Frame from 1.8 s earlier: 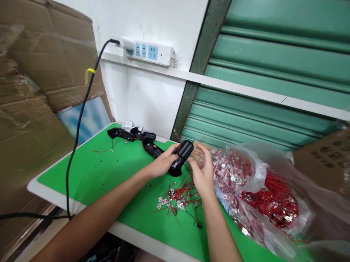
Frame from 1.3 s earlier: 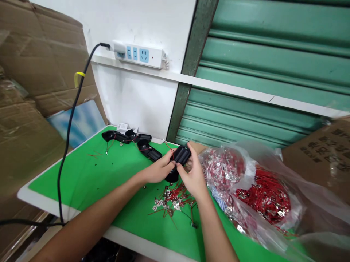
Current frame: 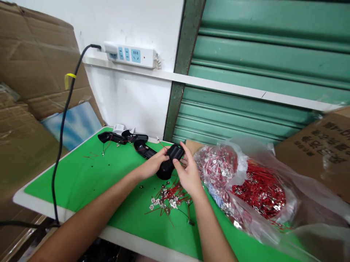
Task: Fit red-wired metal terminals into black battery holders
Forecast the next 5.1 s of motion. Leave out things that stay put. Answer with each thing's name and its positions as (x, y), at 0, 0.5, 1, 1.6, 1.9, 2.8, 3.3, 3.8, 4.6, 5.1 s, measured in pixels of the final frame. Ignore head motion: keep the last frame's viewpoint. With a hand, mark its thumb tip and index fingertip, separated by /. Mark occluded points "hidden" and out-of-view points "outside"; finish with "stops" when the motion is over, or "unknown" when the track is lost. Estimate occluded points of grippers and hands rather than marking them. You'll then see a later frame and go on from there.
black battery holder: (171, 160) (171, 160) (154, 143) (154, 145) (162, 153) (166, 161) (166, 161) (166, 161) (167, 161) (168, 158)
red-wired metal terminal: hidden hidden (162, 188) (166, 172) (176, 162) (175, 154) (172, 158) (171, 158) (170, 159) hidden
left hand: (169, 158)/(176, 150) (173, 157)/(176, 149) (155, 141)/(156, 137) (153, 141)/(156, 136) (161, 144)/(166, 146) (169, 147)/(175, 156) (170, 148)/(174, 158) (170, 149)/(172, 158) (169, 151)/(171, 156) (169, 158)/(173, 150)
right hand: (175, 159)/(179, 142) (176, 156)/(180, 144) (168, 187)/(164, 187) (168, 172)/(169, 175) (176, 157)/(177, 152) (174, 156)/(175, 155) (172, 158)/(172, 158) (172, 158)/(172, 158) (173, 160)/(170, 160) (176, 158)/(176, 146)

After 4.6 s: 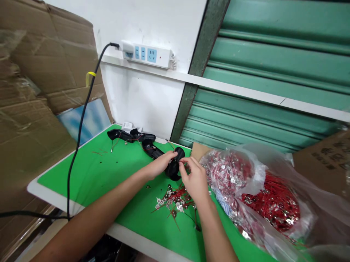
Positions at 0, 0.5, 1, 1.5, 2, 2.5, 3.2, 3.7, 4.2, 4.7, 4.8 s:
left hand: (178, 153)/(179, 158) (178, 160)/(181, 152) (180, 159)/(182, 151) (181, 159)/(182, 151) (179, 159)/(180, 150) (186, 162)/(182, 153) (176, 160)/(179, 150) (177, 162)/(180, 151) (184, 164)/(182, 151) stops
right hand: (182, 163)/(179, 162) (185, 161)/(186, 148) (183, 161)/(187, 145) (183, 161)/(188, 146) (182, 161)/(185, 146) (184, 161)/(186, 147) stops

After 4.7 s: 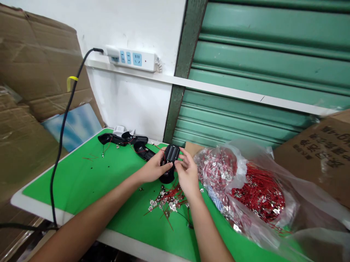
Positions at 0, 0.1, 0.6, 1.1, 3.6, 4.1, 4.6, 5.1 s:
left hand: (174, 163)/(174, 150) (174, 163)/(174, 150) (165, 163)/(173, 150) (165, 163)/(173, 150) unknown

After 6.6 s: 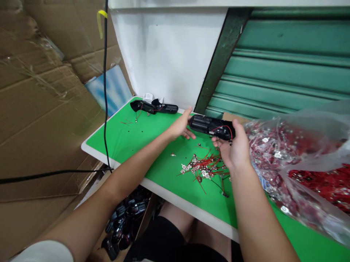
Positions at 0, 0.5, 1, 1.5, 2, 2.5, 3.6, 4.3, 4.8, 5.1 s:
black battery holder: (212, 127) (205, 126) (199, 112) (209, 129) (213, 126) (213, 130) (210, 129) (209, 129) (209, 127) (210, 127)
left hand: (192, 107)/(203, 124) (199, 120)/(212, 125) (199, 109)/(195, 103) (196, 110)/(209, 128) (214, 127)/(211, 123) (212, 130)/(210, 129) (209, 130)/(217, 119) (207, 130)/(215, 119) (205, 131)/(212, 117) (208, 130)/(216, 117)
right hand: (233, 116)/(221, 125) (249, 116)/(229, 121) (216, 124)/(210, 127) (231, 121)/(226, 123) (226, 122)/(225, 127) (225, 123)/(224, 125) (217, 130)/(220, 118) (214, 131)/(214, 122) (213, 130)/(213, 125) (214, 130)/(214, 125)

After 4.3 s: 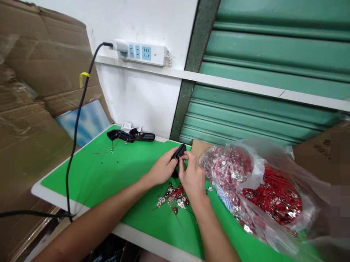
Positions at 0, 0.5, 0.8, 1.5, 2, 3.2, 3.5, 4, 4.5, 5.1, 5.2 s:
black battery holder: (178, 158) (178, 156) (179, 156) (165, 158) (164, 157) (167, 159) (168, 161) (177, 160) stops
left hand: (177, 158)/(183, 147) (176, 159)/(181, 146) (178, 158)/(184, 146) (164, 156)/(167, 154) (162, 151)/(163, 149) (164, 155)/(166, 152) (166, 155)/(168, 154) (176, 154)/(179, 149) (178, 159)/(181, 150) stops
right hand: (182, 159)/(182, 151) (181, 159)/(181, 154) (182, 159)/(182, 154) (184, 157)/(189, 150) (184, 157)/(189, 150) (173, 167)/(173, 158) (177, 165)/(174, 157) (180, 158)/(184, 149) (179, 160)/(187, 143) stops

